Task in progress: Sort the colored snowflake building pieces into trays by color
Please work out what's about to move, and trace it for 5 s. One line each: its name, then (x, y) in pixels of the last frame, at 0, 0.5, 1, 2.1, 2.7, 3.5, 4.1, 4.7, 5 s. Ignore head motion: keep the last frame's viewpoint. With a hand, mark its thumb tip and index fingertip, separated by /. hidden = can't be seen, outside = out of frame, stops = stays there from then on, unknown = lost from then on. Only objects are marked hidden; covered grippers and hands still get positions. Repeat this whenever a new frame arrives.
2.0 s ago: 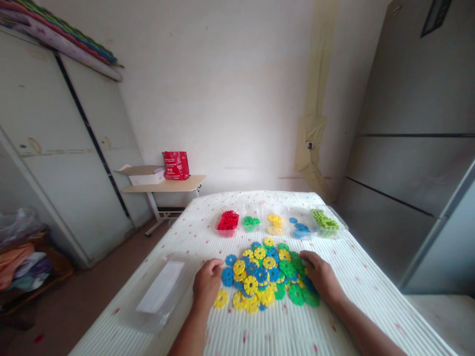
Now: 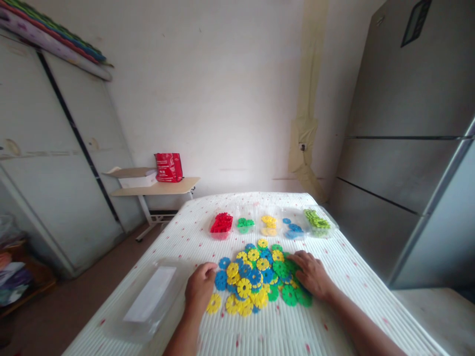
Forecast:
green snowflake piece: (291, 262) (298, 260) (248, 218) hidden hidden hidden hidden hidden hidden
yellow snowflake piece: (278, 256) (278, 256) (278, 256) (278, 256) (277, 257) (281, 252) (277, 220) hidden hidden
right hand: (299, 273)/(286, 259) (300, 262)/(298, 262) unknown

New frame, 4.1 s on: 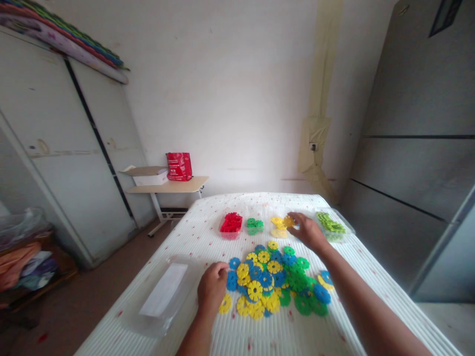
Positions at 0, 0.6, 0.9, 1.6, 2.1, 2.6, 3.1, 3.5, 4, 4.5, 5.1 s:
green snowflake piece: hidden hidden hidden (272, 248) (272, 248) (272, 247) (268, 234) hidden hidden hidden hidden
right hand: (290, 228)/(287, 216) (278, 245)/(274, 241) (272, 248)/(273, 245) (290, 242)/(290, 246) (288, 248)/(283, 246) (276, 249)/(275, 246) (270, 235)/(268, 233) (261, 242)/(257, 241) (271, 262)/(257, 258) (307, 263)/(293, 258) (337, 278)/(332, 273)

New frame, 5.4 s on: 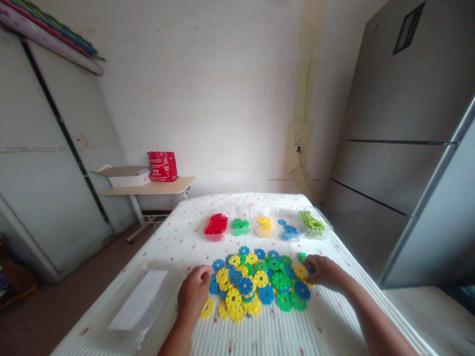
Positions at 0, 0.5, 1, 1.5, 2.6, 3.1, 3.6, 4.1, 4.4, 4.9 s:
blue snowflake piece: (310, 268) (296, 269) (293, 268) (293, 225) hidden hidden hidden hidden hidden hidden
left hand: (205, 275)/(212, 271) (206, 274)/(212, 270) (206, 274)/(212, 270) (206, 274)/(212, 270) (222, 282)/(223, 267) (217, 275)/(221, 268) (216, 274)/(221, 269) (225, 278)/(232, 272) (225, 280)/(229, 268) (225, 279)/(228, 263)
right hand: (312, 279)/(307, 272) (304, 272)/(293, 262) (300, 274)/(295, 267) (295, 231)/(293, 227) (294, 253)/(293, 257) (248, 269)/(242, 263) (237, 287)/(235, 276) (263, 276)/(259, 269) (273, 271)/(272, 270) (298, 267)/(299, 271)

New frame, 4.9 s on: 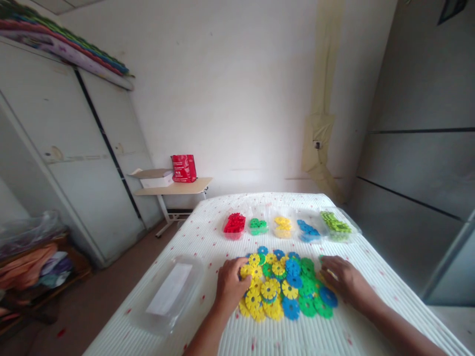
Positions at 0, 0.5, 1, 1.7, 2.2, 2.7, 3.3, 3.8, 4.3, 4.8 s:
yellow snowflake piece: (246, 271) (267, 235) hidden hidden hidden hidden hidden hidden hidden hidden
yellow snowflake piece: hidden hidden hidden (292, 262) (292, 262) (286, 255) (271, 258) (288, 228) hidden hidden
left hand: (245, 277)/(247, 261) (266, 239)/(268, 226) (264, 234)/(270, 228) (241, 278)/(239, 267) (243, 280)/(243, 269) (243, 280)/(243, 270) (243, 280)/(243, 270) (243, 280)/(243, 271) (239, 278)/(243, 271) (238, 275)/(241, 270)
right hand: (322, 271)/(323, 275) (319, 269)/(322, 277) (318, 269)/(323, 277) (293, 280)/(286, 269) (300, 269)/(296, 261) (288, 260)/(282, 250) (274, 261)/(274, 256) (287, 226)/(286, 226) (325, 252)/(325, 257) (320, 258)/(317, 258)

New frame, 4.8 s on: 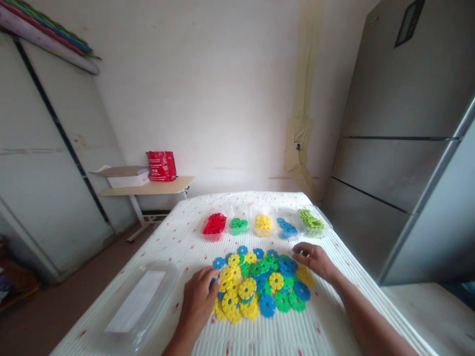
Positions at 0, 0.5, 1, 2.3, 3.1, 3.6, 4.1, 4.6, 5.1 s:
left hand: (215, 278)/(219, 272) (217, 279)/(220, 273) (217, 279)/(220, 273) (214, 276)/(221, 266) (235, 279)/(246, 271) (239, 273)/(242, 260) (231, 270)/(235, 273) (233, 267)/(232, 262) (229, 271)/(231, 259)
right hand: (296, 255)/(294, 254) (294, 261)/(289, 254) (285, 266)/(282, 259) (297, 251)/(296, 255) stops

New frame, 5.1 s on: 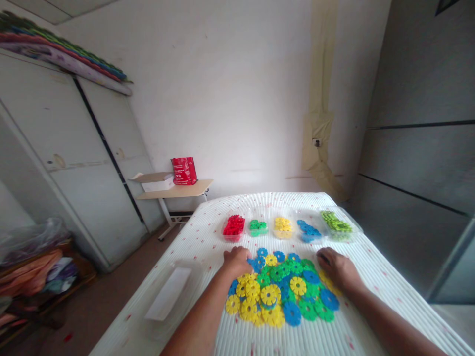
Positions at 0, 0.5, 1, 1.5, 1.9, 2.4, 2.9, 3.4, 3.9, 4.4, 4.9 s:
blue snowflake piece: (252, 262) (257, 259) (260, 259) (269, 268) (274, 273) (311, 228) hidden hidden hidden hidden hidden
yellow snowflake piece: hidden hidden hidden hidden (327, 277) (327, 277) (327, 277) (327, 277) (332, 283) (325, 263) (283, 221)
left hand: (250, 272)/(251, 261) (258, 264)/(257, 254) (258, 264)/(260, 253) (265, 276)/(267, 245) (268, 280)/(272, 251) (246, 263)/(248, 245) (243, 274)/(240, 257) (252, 317)/(251, 271) (253, 295)/(250, 267) (242, 275)/(241, 262) (235, 277)/(239, 268)
right hand: (320, 256)/(318, 261) (320, 256)/(318, 261) (320, 257)/(318, 261) (294, 256)/(292, 261) (281, 276)/(275, 273) (320, 220)/(317, 218) (342, 263)/(338, 266) (331, 285)/(321, 270) (339, 288)/(332, 281) (331, 267)/(322, 262) (297, 239)/(292, 239)

